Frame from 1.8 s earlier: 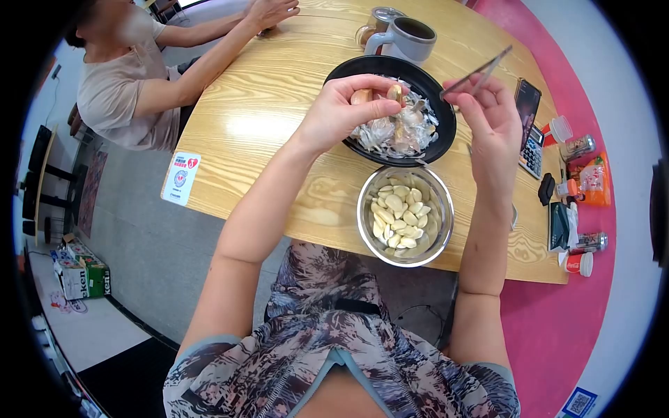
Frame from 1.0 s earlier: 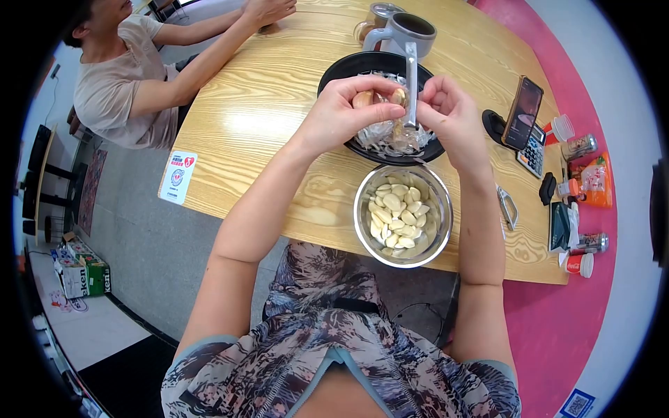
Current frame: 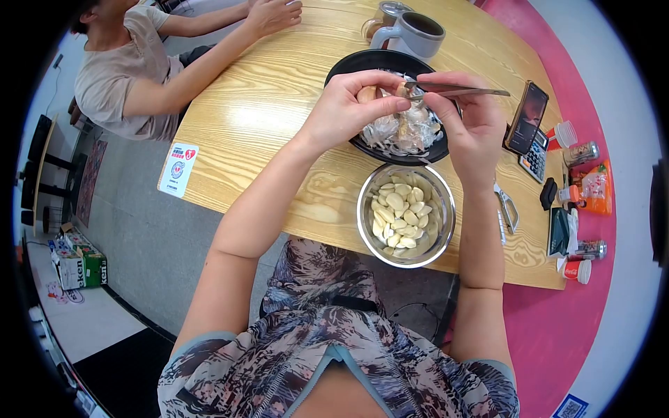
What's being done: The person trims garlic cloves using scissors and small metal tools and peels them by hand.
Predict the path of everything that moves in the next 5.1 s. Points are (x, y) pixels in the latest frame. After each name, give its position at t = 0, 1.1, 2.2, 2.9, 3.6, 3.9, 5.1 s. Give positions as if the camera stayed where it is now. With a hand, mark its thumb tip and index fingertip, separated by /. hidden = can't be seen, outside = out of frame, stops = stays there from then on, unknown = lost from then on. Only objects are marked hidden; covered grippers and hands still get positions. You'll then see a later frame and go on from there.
metal tweezers: (458, 90) (462, 106) (463, 99) (472, 100) (467, 99) (468, 102) (484, 103)
left hand: (400, 106)/(403, 88) (399, 97)/(400, 90) (401, 101)/(412, 86) (398, 89)/(407, 75) (391, 86)/(404, 76) (393, 84)/(409, 79) (405, 99)/(416, 79)
right hand: (429, 97)/(434, 79) (433, 105)/(442, 90) (437, 98)/(446, 89) (451, 94)/(456, 90) (444, 98)/(452, 86) (442, 100)/(449, 88) (457, 98)/(463, 90)

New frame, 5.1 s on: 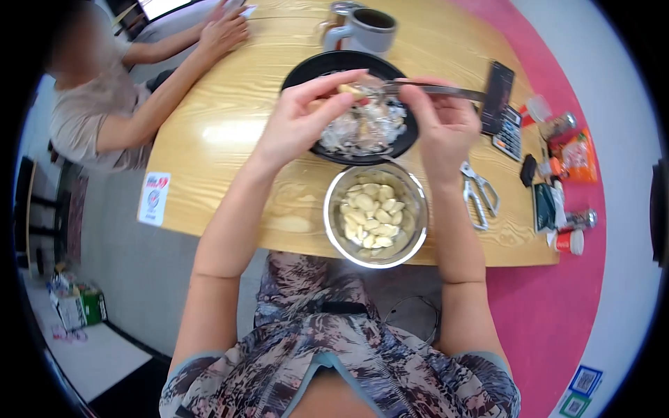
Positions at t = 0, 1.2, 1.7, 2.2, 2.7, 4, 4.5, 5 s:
metal tweezers: (435, 90) (438, 165) (423, 174) stops
silver kitchen scissors: (473, 182) (473, 182) (467, 175) (478, 164) (399, 127) (392, 127) (393, 129) (397, 130)
left hand: (353, 99)/(363, 77) (337, 85)/(351, 77) (344, 95)/(355, 79) (338, 90)/(346, 73) (335, 87)/(348, 79) (340, 94)/(349, 84) stops
right hand: (408, 89)/(413, 80) (427, 178)/(439, 173) (473, 208)/(484, 193) (485, 193)/(489, 191) (399, 171)/(437, 135) (389, 170)/(427, 139) (392, 171)/(433, 150) (415, 165)/(438, 154)

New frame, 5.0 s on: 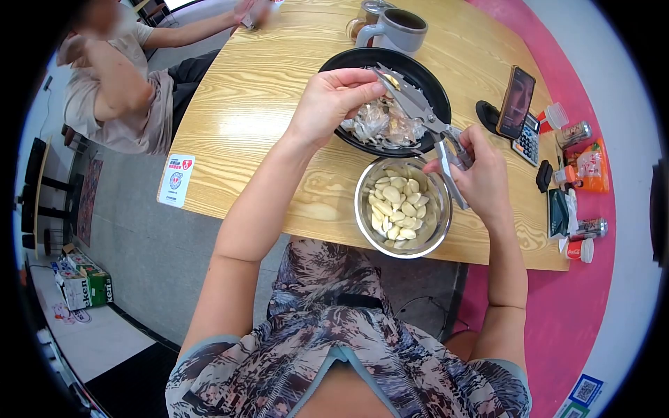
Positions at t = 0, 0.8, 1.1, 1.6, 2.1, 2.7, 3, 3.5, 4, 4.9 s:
metal tweezers: (449, 170) (449, 170) (449, 170) (449, 170) (449, 170) (449, 170) (449, 170) (449, 170) (449, 170) (482, 114)
silver kitchen scissors: (433, 124) (440, 130) (433, 126) (431, 122) (428, 121) (441, 123) (455, 124) (465, 142) (486, 182) (497, 190)
left hand: (379, 87)/(382, 79) (379, 84)/(385, 66) (377, 82)/(380, 69) (372, 81)/(381, 69) (376, 87)/(385, 75) (375, 85)/(386, 76) (379, 89)/(393, 77) (382, 99)/(391, 87) (377, 113)/(385, 92) (388, 102)/(393, 75)
right hand: (445, 160)/(467, 151) (430, 174)/(469, 159) (421, 172)/(463, 155) (421, 166)/(460, 147) (421, 163)/(458, 142) (443, 159)/(468, 152) (454, 161)/(487, 154) (465, 176)/(495, 170) (490, 204)/(503, 199) (469, 122)/(466, 108)

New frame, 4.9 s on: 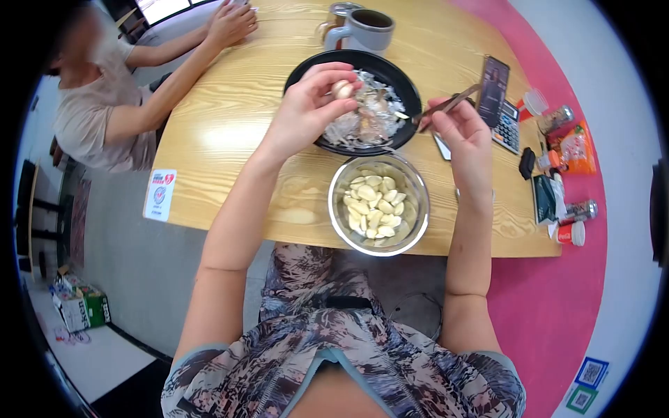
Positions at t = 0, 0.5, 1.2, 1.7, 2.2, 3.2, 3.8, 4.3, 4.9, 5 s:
metal tweezers: (448, 104) (409, 84) (431, 94) (409, 80) (419, 84) (404, 83) (409, 91) (412, 89) (407, 89) (404, 91)
plump garlic clove: (342, 90) (352, 88) (332, 71) (350, 83) (351, 83) (348, 89) (348, 88) (355, 85) (343, 82) (340, 79)
left hand: (353, 102)/(357, 75) (357, 100)/(365, 71) (337, 79)/(345, 57) (352, 100)/(358, 69) (356, 100)/(359, 70) (357, 103)/(354, 81) (353, 98)/(353, 91) (340, 81)/(353, 80) (336, 79)/(350, 76) (329, 73)/(346, 71)
right hand: (437, 113)/(432, 101) (387, 90)/(393, 71) (412, 96)/(416, 84) (395, 80)/(398, 72) (410, 80)/(409, 75) (382, 89)/(387, 75) (388, 92)/(392, 82) (395, 91)/(398, 81) (388, 93)/(392, 82) (385, 95)/(388, 84)

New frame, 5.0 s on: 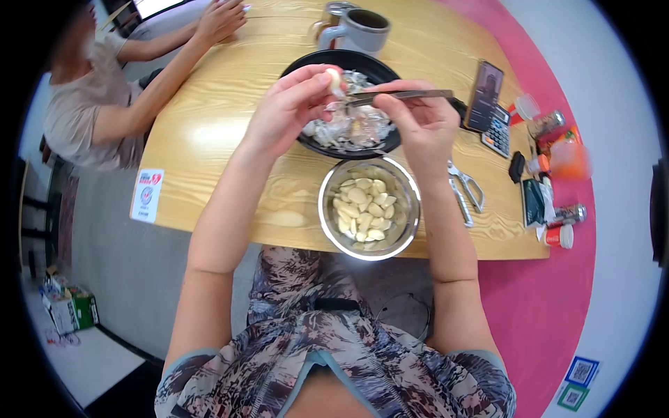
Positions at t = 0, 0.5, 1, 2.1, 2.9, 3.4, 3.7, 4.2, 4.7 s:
metal tweezers: (400, 95) (421, 91) (391, 93) (400, 95) (416, 98) (404, 98) (407, 100) (415, 101) (417, 81)
slender garlic clove: hidden hidden hidden hidden (344, 103) (347, 108) (353, 106) (348, 92) (348, 87)
left hand: (323, 74)/(341, 72) (316, 70)/(331, 62) (309, 64)/(323, 64) (311, 68)/(336, 68) (349, 110)/(366, 75) (349, 120)/(361, 68) (354, 115)/(372, 82) (350, 101)/(359, 80) (340, 89)/(355, 73)
right hand: (380, 98)/(384, 88) (407, 91)/(408, 80) (365, 101)/(371, 83) (374, 103)/(376, 91) (398, 102)/(403, 86) (383, 105)/(387, 89) (386, 101)/(388, 92) (395, 103)/(401, 90) (397, 85)/(403, 69)

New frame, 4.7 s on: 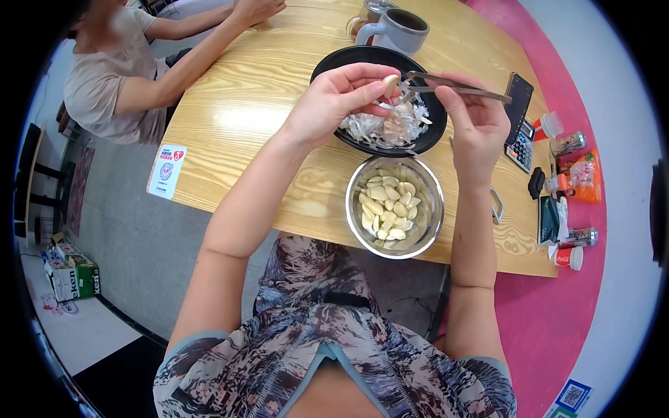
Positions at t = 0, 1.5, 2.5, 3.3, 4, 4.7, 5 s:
metal tweezers: (459, 88) (470, 107) (447, 89) (438, 90) (446, 91) (452, 88) (448, 93)
slender garlic clove: (390, 85) (378, 72) (389, 82) (376, 71) (387, 84) (386, 80) (389, 86)
left hand: (383, 85)/(397, 72) (367, 71)/(383, 61) (387, 91)/(394, 72) (374, 75)/(382, 59) (386, 94)/(398, 71) (384, 88)/(388, 72) (385, 92)/(393, 78)
right hand: (440, 89)/(446, 74) (450, 103)/(458, 91) (432, 84)/(437, 75) (426, 91)/(429, 85) (426, 89)/(431, 78) (431, 89)/(441, 75) (427, 92)/(433, 82)

